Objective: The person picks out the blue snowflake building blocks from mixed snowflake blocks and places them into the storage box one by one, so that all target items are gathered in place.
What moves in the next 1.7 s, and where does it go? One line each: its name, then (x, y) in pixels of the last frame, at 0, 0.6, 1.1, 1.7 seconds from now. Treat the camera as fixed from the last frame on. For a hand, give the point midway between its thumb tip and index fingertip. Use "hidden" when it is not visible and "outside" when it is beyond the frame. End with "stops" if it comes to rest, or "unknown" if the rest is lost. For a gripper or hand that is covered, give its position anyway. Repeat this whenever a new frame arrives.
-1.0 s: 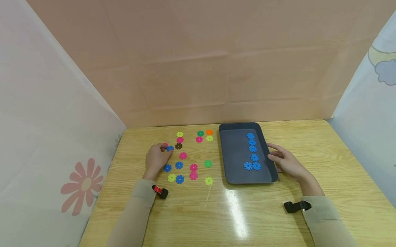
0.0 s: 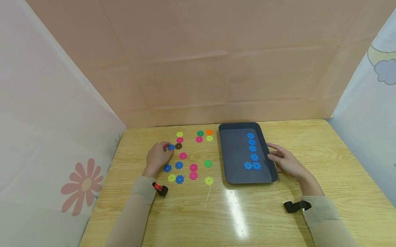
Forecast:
blue snowflake block: (171, 148) (171, 149) (176, 150) (203, 148)
left hand: (174, 149) (174, 151) (178, 149) (206, 148)

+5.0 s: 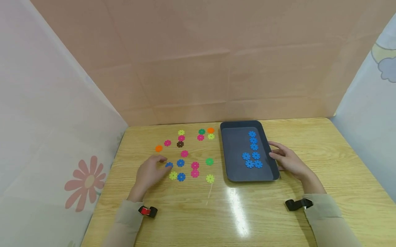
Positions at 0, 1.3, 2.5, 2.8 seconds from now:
blue snowflake block: (169, 165) (169, 166) (190, 157) (206, 152)
left hand: (171, 165) (170, 169) (190, 157) (207, 152)

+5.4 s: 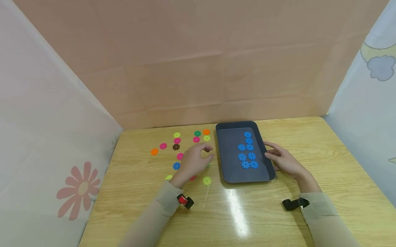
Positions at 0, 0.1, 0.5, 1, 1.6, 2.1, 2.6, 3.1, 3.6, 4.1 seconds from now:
blue snowflake block: (176, 166) (176, 166) (176, 166) (176, 166) (176, 166) (176, 166) (177, 165) (177, 164) (180, 163) (200, 152)
left hand: (216, 153) (209, 154) (186, 156) (175, 165) (175, 169) (176, 169) (179, 169) (181, 167) (182, 164) (203, 153)

